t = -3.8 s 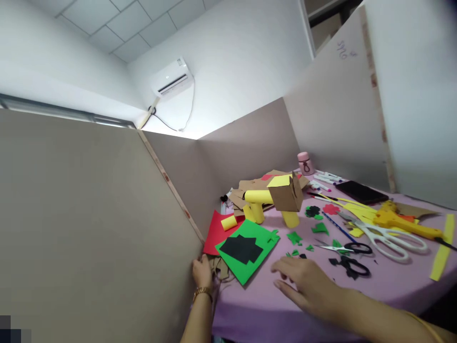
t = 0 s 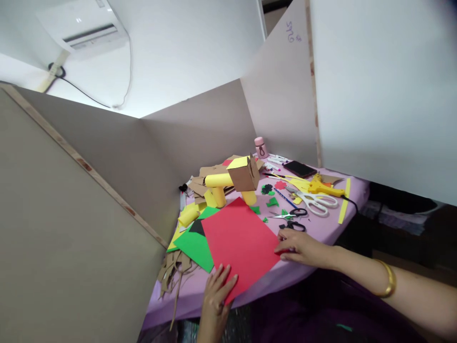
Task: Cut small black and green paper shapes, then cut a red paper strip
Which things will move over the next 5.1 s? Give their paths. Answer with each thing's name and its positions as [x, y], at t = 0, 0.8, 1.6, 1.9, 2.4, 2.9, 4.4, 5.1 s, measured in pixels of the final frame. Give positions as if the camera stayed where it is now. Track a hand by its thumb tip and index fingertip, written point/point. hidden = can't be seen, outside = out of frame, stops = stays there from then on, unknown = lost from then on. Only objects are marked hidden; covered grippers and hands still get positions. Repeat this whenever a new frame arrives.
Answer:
red paper sheet: [239, 245] [236, 238] [236, 239] [236, 236] [235, 238] [235, 239] [251, 268] [253, 269]
left hand: [230, 289]/[237, 276] [225, 277]/[225, 273] [225, 277]/[221, 275] [229, 276]/[250, 255] [253, 290]/[255, 262] [239, 287]/[248, 266] unknown
right hand: [280, 260]/[275, 256] [273, 241]/[273, 238] [273, 241]/[273, 236] [273, 241]/[274, 237] [258, 271]/[251, 257] [278, 270]/[270, 248] [293, 262]/[294, 283] [302, 268]/[303, 283]

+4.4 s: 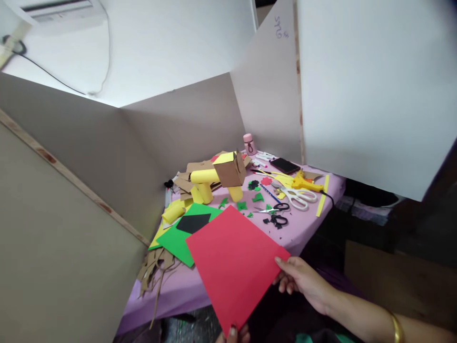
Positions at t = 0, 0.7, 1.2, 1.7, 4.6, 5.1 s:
red paper sheet: [234, 263] [236, 264] [240, 266] [242, 266] [227, 277] [231, 273]
right hand: [273, 255]/[275, 275] [282, 261]/[283, 274] [284, 267]/[287, 279] [285, 270]/[287, 278] [279, 252]/[286, 262] [277, 267]/[286, 278]

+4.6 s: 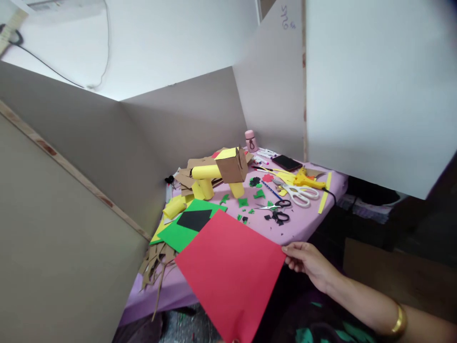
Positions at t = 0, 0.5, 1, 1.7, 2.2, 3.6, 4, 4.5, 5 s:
red paper sheet: [228, 272] [232, 267] [235, 267] [239, 263] [224, 240] [216, 235] stops
right hand: [280, 248]/[287, 257] [278, 262]/[287, 273] [281, 264]/[291, 275] [282, 262]/[292, 273] [260, 245]/[258, 235] [254, 239]/[253, 235] [254, 239]/[254, 236] [253, 235]/[252, 232] [258, 239]/[258, 236]

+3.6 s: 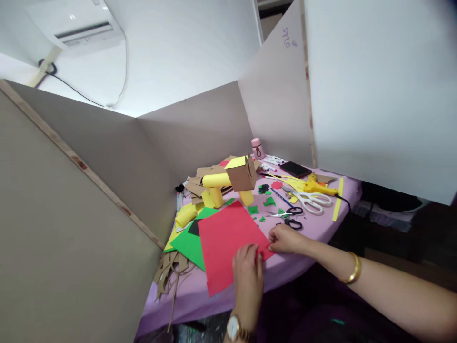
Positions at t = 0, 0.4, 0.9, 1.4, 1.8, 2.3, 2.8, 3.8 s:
left hand: [255, 257]/[258, 250] [263, 245]/[264, 249] [263, 243]/[264, 250] [262, 244]/[264, 250] [262, 244]/[264, 250] [263, 244]/[263, 247] [262, 245]/[262, 249] [252, 280]/[257, 267]
right hand: [267, 247]/[266, 243] [267, 247]/[266, 244] [266, 243]/[265, 239] [271, 247]/[271, 244] [274, 249]/[271, 246] [276, 273]/[267, 256] [285, 260]/[278, 248] [279, 278]/[266, 261]

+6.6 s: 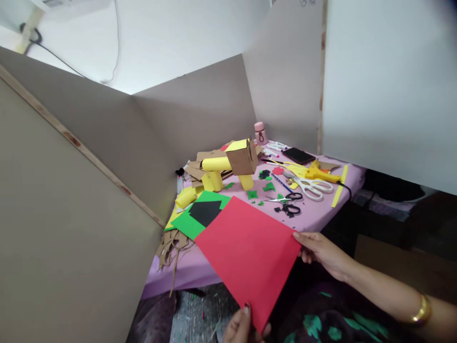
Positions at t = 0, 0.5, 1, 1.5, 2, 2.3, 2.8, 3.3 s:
red paper sheet: [248, 252] [245, 255] [224, 183] [272, 143] [253, 155] [242, 157] [233, 192] [222, 236]
right hand: [292, 233]/[297, 250] [298, 240]/[302, 248] [346, 224]/[329, 227] [370, 177]/[331, 189] [355, 178]/[322, 186] [343, 180]/[314, 187] [303, 201]/[294, 210] [260, 207]/[262, 212]

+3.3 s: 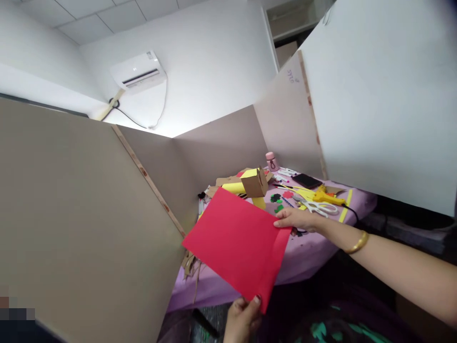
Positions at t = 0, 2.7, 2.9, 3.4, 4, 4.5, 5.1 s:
red paper sheet: [239, 243] [249, 264] [249, 264] [249, 265] [248, 264] [250, 271] [244, 252]
left hand: [256, 293]/[252, 306] [281, 296]/[280, 314] [280, 298]/[280, 315] [278, 298]/[280, 314] [285, 298]/[283, 312] [289, 316]/[280, 330] [283, 287]/[277, 300]
right hand: [269, 221]/[271, 226] [277, 295]/[283, 308] [277, 302]/[283, 313] [281, 317]/[288, 319] [278, 296]/[288, 302] [281, 263]/[278, 264] [269, 228]/[268, 227]

